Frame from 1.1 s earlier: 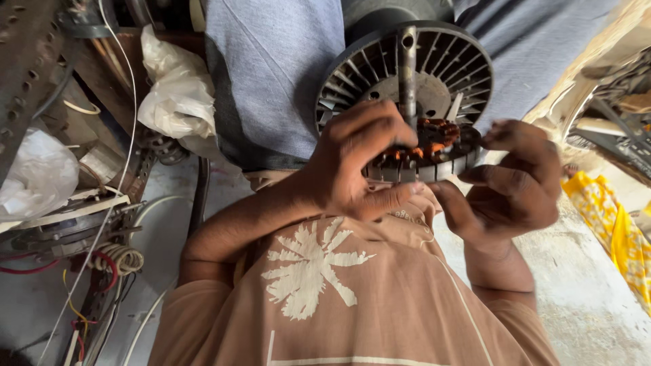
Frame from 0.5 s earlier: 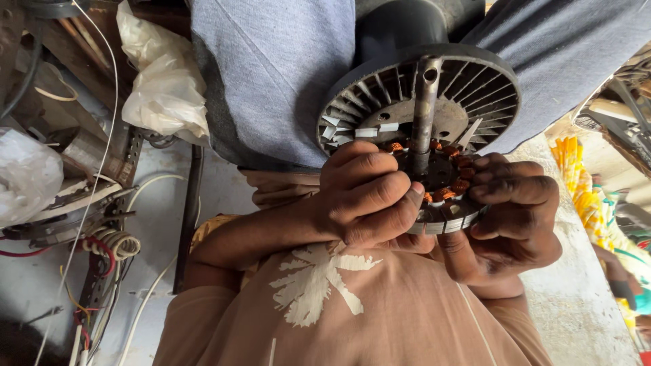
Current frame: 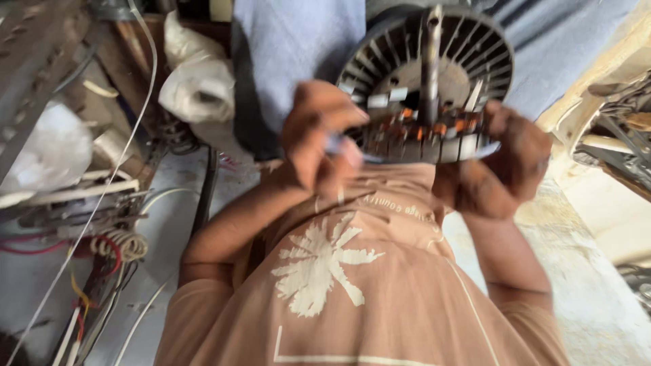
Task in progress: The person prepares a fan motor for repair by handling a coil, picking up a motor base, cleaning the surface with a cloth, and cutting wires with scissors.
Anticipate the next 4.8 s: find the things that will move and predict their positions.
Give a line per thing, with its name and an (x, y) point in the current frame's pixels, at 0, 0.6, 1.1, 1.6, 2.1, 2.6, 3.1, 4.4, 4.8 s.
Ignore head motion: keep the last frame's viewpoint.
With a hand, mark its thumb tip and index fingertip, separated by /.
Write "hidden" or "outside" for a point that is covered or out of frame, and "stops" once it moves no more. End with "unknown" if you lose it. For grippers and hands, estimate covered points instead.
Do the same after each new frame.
fan motor stator with copper coils and shaft: (425, 136) (431, 148) (431, 148) (431, 148) (441, 141) (443, 130) (453, 137) (438, 140) (437, 134)
small white insulation strip: hidden hidden (398, 186) (412, 198) (503, 106) (458, 141) (446, 155) (446, 163) hidden
left hand: (359, 142)/(363, 113) (345, 121)/(345, 109) (386, 194)/(393, 193) (408, 195)/(400, 186) (423, 159)/(432, 161) (410, 138)/(424, 142) (431, 153)/(432, 133) (430, 159)/(425, 142) (429, 153)/(429, 135)
right hand: (447, 141)/(460, 151) (469, 178)/(478, 176) (394, 187)/(405, 178) (422, 182)/(440, 198) (499, 116)/(514, 118) (470, 153)/(467, 156) (498, 139)/(513, 137) (458, 162)/(462, 167) (458, 160)/(458, 160)

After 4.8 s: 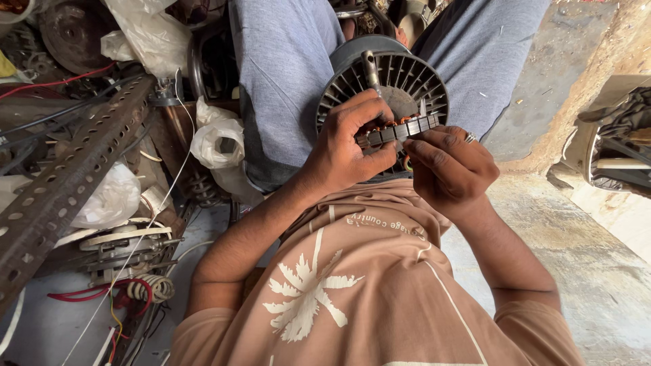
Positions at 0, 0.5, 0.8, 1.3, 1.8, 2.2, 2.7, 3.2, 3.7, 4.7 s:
fan motor stator with copper coils and shaft: (397, 130) (398, 131) (396, 145) (393, 138) (396, 138) (404, 148) (395, 144) stops
left hand: (391, 142)/(386, 127) (387, 143)/(388, 124) (385, 155)/(383, 134) (393, 157)/(387, 125) (395, 155)/(389, 126) (396, 166)/(396, 132) (333, 157)/(329, 142) (337, 170)/(332, 157) (335, 164)/(330, 152) (366, 220)/(369, 215)
right hand: (414, 145)/(409, 139) (411, 150)/(404, 138) (405, 156)/(426, 147) (406, 145)/(432, 147) (402, 142)/(431, 146) (401, 157)/(418, 159) (564, 172)/(597, 150) outside (522, 177)/(558, 135) (380, 218)/(393, 226)

